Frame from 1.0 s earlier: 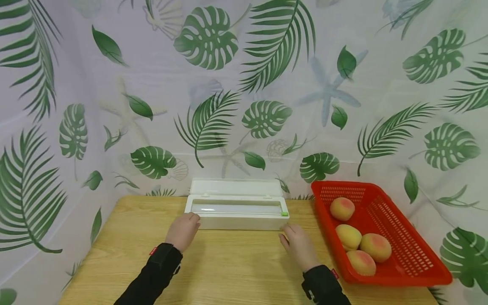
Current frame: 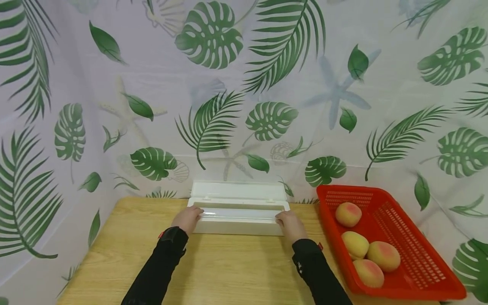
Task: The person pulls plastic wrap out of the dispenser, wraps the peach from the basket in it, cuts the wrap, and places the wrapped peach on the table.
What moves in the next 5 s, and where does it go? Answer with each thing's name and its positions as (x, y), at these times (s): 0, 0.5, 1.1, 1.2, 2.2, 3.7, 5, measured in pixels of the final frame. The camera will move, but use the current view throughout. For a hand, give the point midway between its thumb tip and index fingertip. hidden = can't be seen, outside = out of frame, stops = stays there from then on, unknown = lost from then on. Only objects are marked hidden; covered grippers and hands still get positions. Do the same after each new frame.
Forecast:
left hand: (214, 210) (214, 211) (213, 209) (214, 208) (211, 201) (212, 197) (211, 195)
right hand: (281, 214) (280, 214) (281, 212) (281, 211) (285, 206) (284, 208) (284, 201)

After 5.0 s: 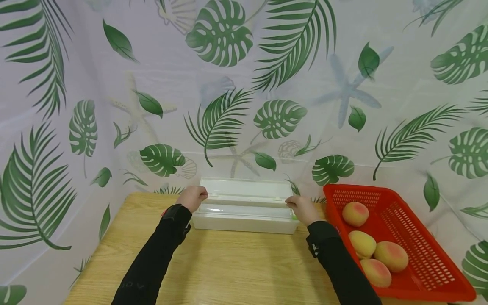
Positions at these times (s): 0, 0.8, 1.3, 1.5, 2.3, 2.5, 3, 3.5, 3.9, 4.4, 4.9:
clear plastic wrap: (246, 205) (248, 201) (248, 197) (247, 196) (248, 191) stops
left hand: (218, 192) (217, 186) (217, 182) (217, 180) (215, 173) (215, 171) (214, 168) (212, 163) (212, 161) (208, 164) (206, 167)
right hand: (290, 199) (294, 194) (296, 189) (297, 187) (301, 179) (301, 178) (303, 173) (305, 170) (308, 169) (310, 169) (315, 172)

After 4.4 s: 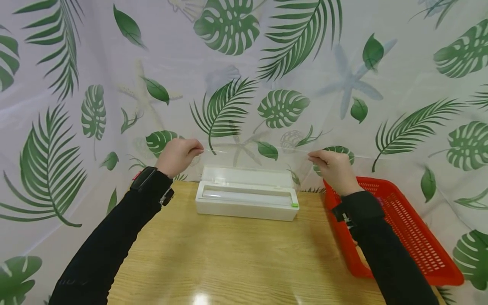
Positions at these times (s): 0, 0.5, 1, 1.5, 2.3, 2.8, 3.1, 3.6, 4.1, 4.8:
clear plastic wrap: (252, 173) (252, 175) (253, 176) (253, 182) (253, 191) (251, 206) (249, 220) (248, 239) (246, 253) (245, 260)
left hand: (214, 151) (212, 154) (210, 157) (206, 167) (200, 178) (196, 212) (194, 236) (198, 279) outside outside
right hand: (312, 158) (316, 161) (320, 163) (323, 172) (329, 184) (333, 221) (331, 244) (323, 282) outside outside

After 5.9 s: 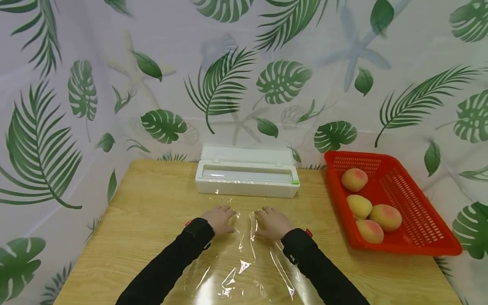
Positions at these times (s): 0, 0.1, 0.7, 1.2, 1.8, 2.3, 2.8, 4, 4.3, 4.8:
left hand: (243, 215) (241, 215) (226, 228) (215, 250) (218, 246) (214, 249) (214, 247) (212, 246) (213, 244) (217, 244)
right hand: (263, 217) (264, 216) (275, 228) (282, 248) (291, 220) (322, 184) (356, 165) (360, 173) (356, 178) (353, 179)

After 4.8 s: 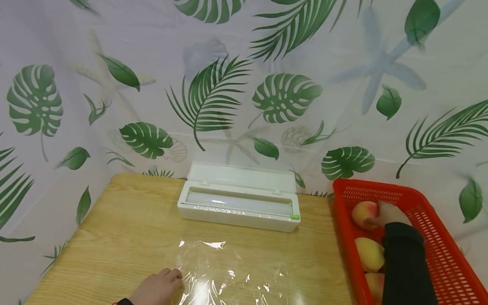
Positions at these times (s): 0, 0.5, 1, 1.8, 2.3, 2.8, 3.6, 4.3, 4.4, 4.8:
yellow peach with red blush: (366, 215) (366, 216) (366, 216) (370, 219) (368, 220) (364, 222) (292, 266) (243, 292) (239, 293) (231, 291)

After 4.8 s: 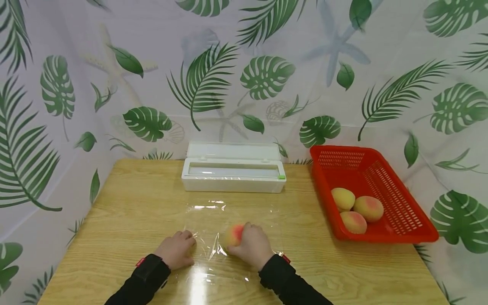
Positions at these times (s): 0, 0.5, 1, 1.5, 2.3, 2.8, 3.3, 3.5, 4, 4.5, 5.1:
left hand: (206, 245) (206, 245) (206, 244) (206, 244) (206, 244) (194, 261) (197, 266) (198, 264) (194, 269) (194, 265) (192, 251)
right hand: (245, 233) (242, 234) (247, 228) (246, 228) (243, 231) (272, 252) (281, 272) (280, 268) (282, 273) (284, 266) (285, 248)

